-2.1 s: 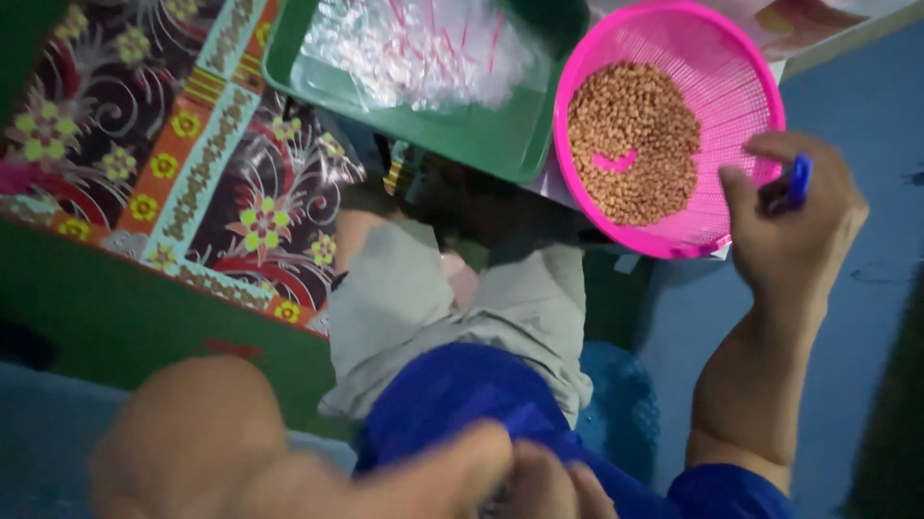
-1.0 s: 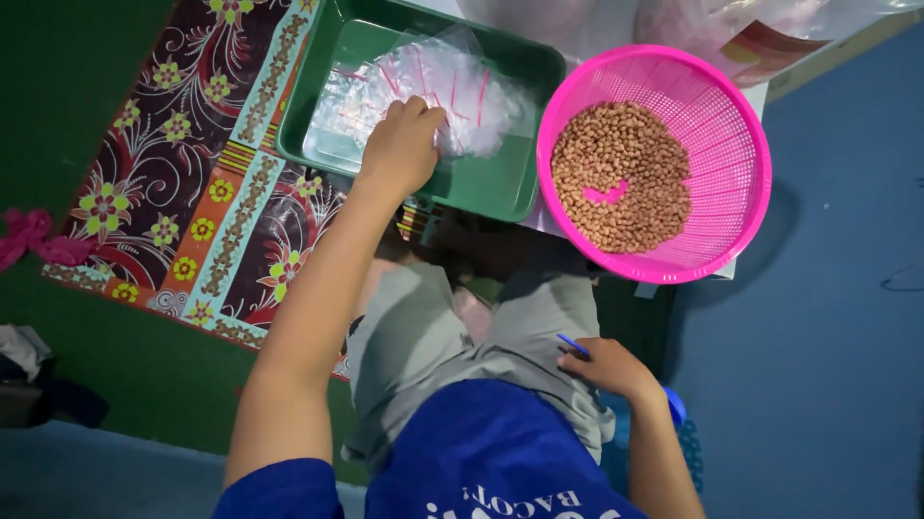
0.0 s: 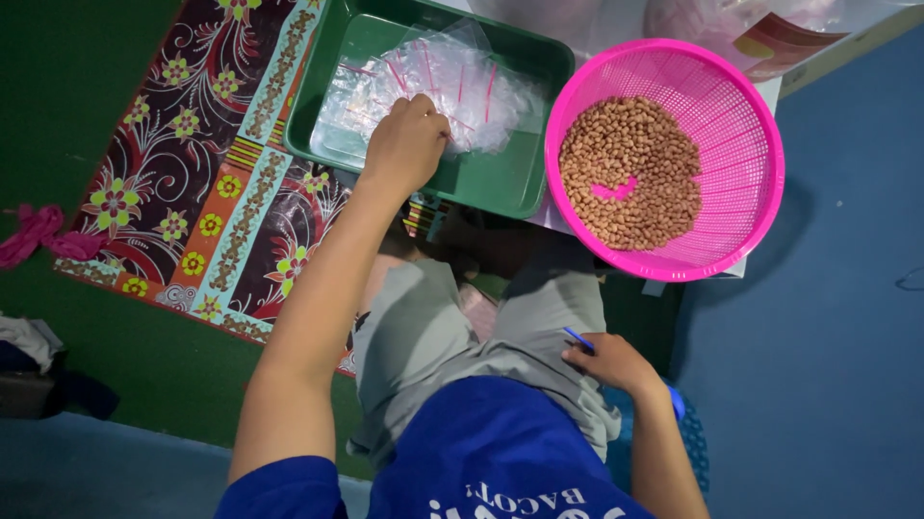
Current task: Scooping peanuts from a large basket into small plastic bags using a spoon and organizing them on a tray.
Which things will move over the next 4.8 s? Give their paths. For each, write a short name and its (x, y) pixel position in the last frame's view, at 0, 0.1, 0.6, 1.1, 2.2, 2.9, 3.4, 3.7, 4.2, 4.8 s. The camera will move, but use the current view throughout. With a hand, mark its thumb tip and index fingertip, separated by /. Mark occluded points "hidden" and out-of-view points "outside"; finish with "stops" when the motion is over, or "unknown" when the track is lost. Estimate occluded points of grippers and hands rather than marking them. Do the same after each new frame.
blue plastic spoon: (585, 343) (584, 343) (585, 343) (586, 344) (586, 341) (585, 341) (586, 340) (586, 340) (586, 338) (560, 316)
small clear zip bag: hidden hidden hidden hidden hidden hidden hidden hidden (441, 157) (514, 317)
left hand: (440, 139)/(443, 139) (440, 138)/(443, 141) (441, 139)/(442, 141) (437, 153)/(429, 153) (442, 150)/(431, 146) (457, 154)/(428, 151) (450, 152)/(434, 149) (447, 160)/(437, 153) (437, 169)/(445, 164) (503, 318)/(511, 298)
right hand: (568, 357)/(575, 365) (568, 356)/(575, 364) (568, 354)/(577, 365) (569, 356)/(576, 367) (571, 353)/(578, 364) (572, 351)/(578, 364) (572, 351)/(578, 363) (572, 350)/(578, 363) (570, 350)/(578, 359) (521, 333)/(519, 293)

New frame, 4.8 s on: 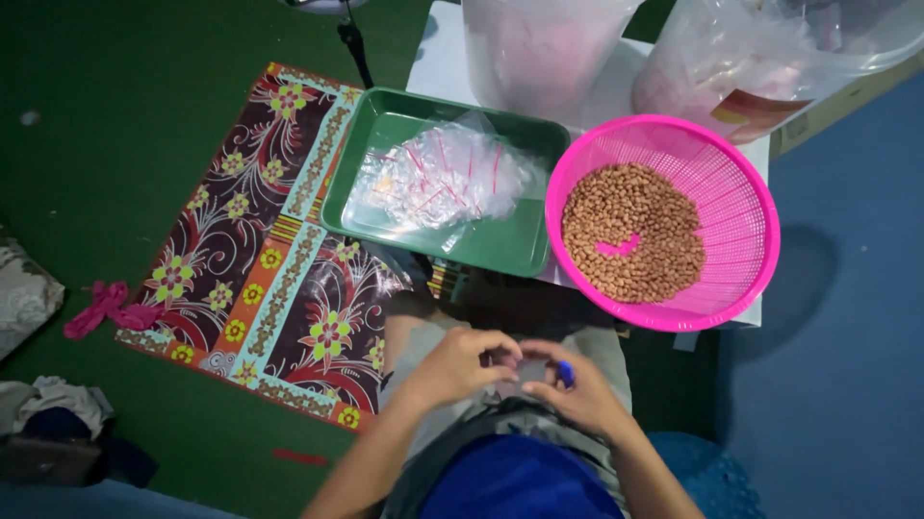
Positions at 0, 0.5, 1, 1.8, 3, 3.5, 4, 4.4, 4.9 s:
left hand: (507, 377)/(514, 357) (500, 371)/(503, 360) (498, 365)/(503, 357) (495, 366)/(499, 357) stops
right hand: (529, 392)/(525, 353) (536, 378)/(535, 373) (536, 376)/(533, 371) stops

